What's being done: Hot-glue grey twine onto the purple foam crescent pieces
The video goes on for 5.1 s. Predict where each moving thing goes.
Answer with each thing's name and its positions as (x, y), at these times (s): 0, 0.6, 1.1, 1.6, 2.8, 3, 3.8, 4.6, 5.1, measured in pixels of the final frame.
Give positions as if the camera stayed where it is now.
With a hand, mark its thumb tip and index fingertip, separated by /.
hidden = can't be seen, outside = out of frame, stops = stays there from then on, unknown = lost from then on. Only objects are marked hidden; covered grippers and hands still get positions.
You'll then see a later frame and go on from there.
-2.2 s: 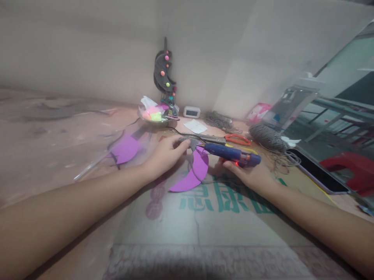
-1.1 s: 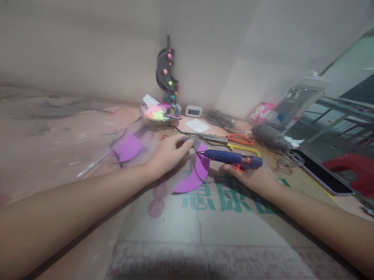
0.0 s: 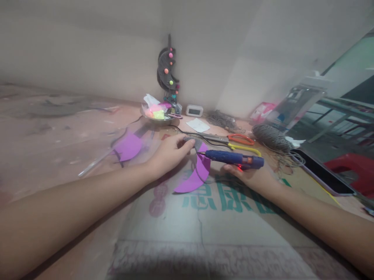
blue hot glue gun: (235, 159) (235, 159) (236, 157) (237, 156) (240, 151) (240, 151) (244, 148) (246, 137) (221, 109)
right hand: (222, 162)/(229, 165) (221, 162)/(229, 165) (224, 160)/(229, 164) (224, 159)/(227, 160) (227, 156)/(228, 156) (227, 155)/(229, 155) (231, 153)/(233, 159) (238, 143)/(234, 155) (218, 115)/(221, 115)

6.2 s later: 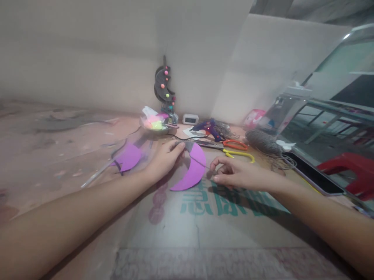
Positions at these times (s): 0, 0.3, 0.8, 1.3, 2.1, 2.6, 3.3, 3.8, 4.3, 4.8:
purple foam crescent with twine-wrapped tip: (196, 170) (197, 178) (198, 183) (198, 188) (199, 194) (200, 196) (203, 195) (204, 186) (203, 189) (205, 193)
strand of grey twine: (199, 163) (210, 155) (205, 166) (206, 165) (208, 165) (208, 167) (208, 165) (211, 156) (211, 158) (210, 161)
left hand: (185, 143)/(182, 155) (190, 150)/(184, 162) (194, 155)/(187, 166) (195, 158)/(188, 167) (197, 162)/(192, 172) (198, 164)/(193, 174) (200, 162)/(193, 172) (197, 155)/(192, 165) (197, 157)/(195, 160) (200, 161)/(195, 167)
right hand: (212, 180)/(213, 176) (220, 152)/(220, 159) (210, 167)/(205, 151) (212, 162)/(213, 164) (212, 162)/(212, 164) (212, 162)/(212, 164) (211, 164)/(209, 166) (216, 161)/(217, 170) (210, 169)/(213, 177) (212, 167)/(209, 149)

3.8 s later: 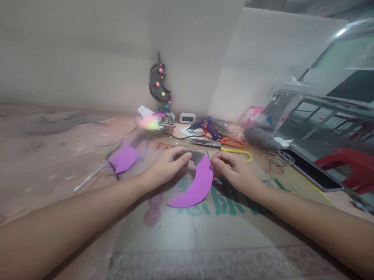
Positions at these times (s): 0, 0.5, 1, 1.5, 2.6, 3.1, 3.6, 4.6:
purple foam crescent with twine-wrapped tip: (201, 185) (201, 189) (202, 193) (202, 196) (201, 187) (201, 181) (204, 179) (209, 157)
strand of grey twine: (207, 155) (208, 157) (207, 160) (206, 164) (203, 155) (205, 151) hidden hidden
left hand: (193, 154)/(189, 164) (194, 157)/(192, 159) (197, 160)/(192, 167) (198, 164)/(194, 169) (193, 154)/(188, 162) (190, 151)/(186, 162) (190, 155)/(193, 146) (185, 147)/(183, 140)
right hand: (213, 160)/(214, 168) (207, 168)/(210, 176) (208, 166)/(206, 148) (209, 163)/(209, 169) (209, 163)/(211, 172) (207, 163)/(214, 173) (208, 160)/(215, 170) (211, 158)/(214, 159)

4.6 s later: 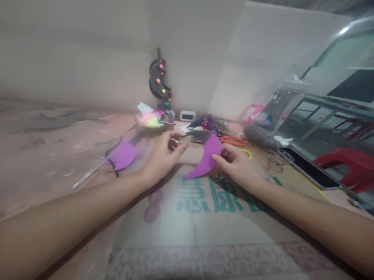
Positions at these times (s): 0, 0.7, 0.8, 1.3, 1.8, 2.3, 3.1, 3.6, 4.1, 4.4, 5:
blue hot glue gun: (206, 123) (206, 123) (206, 123) (206, 123) (206, 123) (204, 123) (228, 130) (219, 156) (217, 157) (215, 158) (214, 159)
purple foam crescent with twine-wrapped tip: (209, 155) (204, 155) (209, 150) (205, 138) (207, 144) (208, 148) (202, 146) (207, 142) (205, 141) stops
strand of grey twine: hidden hidden (200, 165) (199, 159) hidden hidden (191, 155) stops
left hand: (185, 144)/(183, 137) (190, 148)/(182, 161) (187, 148)/(181, 159) (184, 143)/(178, 154) stops
right hand: (211, 156)/(213, 157) (210, 168)/(207, 165) (209, 169)/(210, 165) (211, 155)/(210, 152) (224, 139)/(223, 137) (203, 133)/(205, 129) (222, 139)/(221, 139) (216, 161)/(215, 161) (214, 162)/(216, 164) (213, 164)/(216, 166) (212, 163)/(218, 166)

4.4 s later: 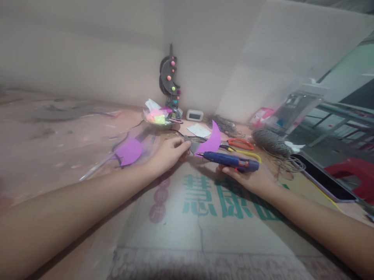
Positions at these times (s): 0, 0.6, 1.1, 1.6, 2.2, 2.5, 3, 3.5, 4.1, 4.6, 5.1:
blue hot glue gun: (231, 161) (229, 162) (228, 162) (229, 162) (229, 161) (230, 160) (232, 158) (232, 156) (234, 155) (242, 154) (237, 155)
purple foam crescent with twine-wrapped tip: (212, 143) (212, 144) (212, 144) (212, 145) (213, 143) (212, 143) (212, 142) (211, 143) (211, 142) (218, 137) (216, 138)
right hand: (222, 167)/(224, 168) (220, 166)/(226, 169) (219, 166)/(228, 171) (219, 166)/(229, 170) (222, 165)/(225, 166) (221, 164)/(223, 162) (222, 162)/(224, 162) (223, 160)/(228, 164) (224, 160)/(228, 162) (229, 158)/(230, 159) (225, 159)/(228, 160)

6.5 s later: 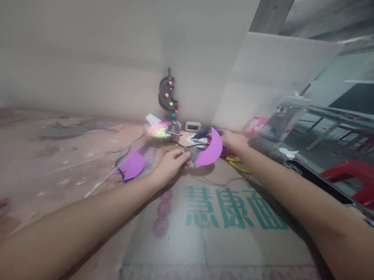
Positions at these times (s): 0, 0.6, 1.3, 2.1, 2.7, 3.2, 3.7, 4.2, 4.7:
purple foam crescent with twine-wrapped tip: (212, 152) (208, 148) (209, 173) (220, 173) (225, 180) (232, 184) (229, 176) stops
strand of grey twine: (203, 166) (203, 166) (205, 172) (217, 163) (220, 162) (219, 167) (206, 171) (209, 175) (208, 174)
left hand: (192, 153)/(187, 164) (191, 152)/(187, 162) (200, 166)/(192, 173) (199, 166)/(193, 175) (202, 172)/(196, 179) (204, 174)/(196, 181) (200, 165)/(191, 174) (202, 169)/(194, 176) (203, 168)/(194, 176)

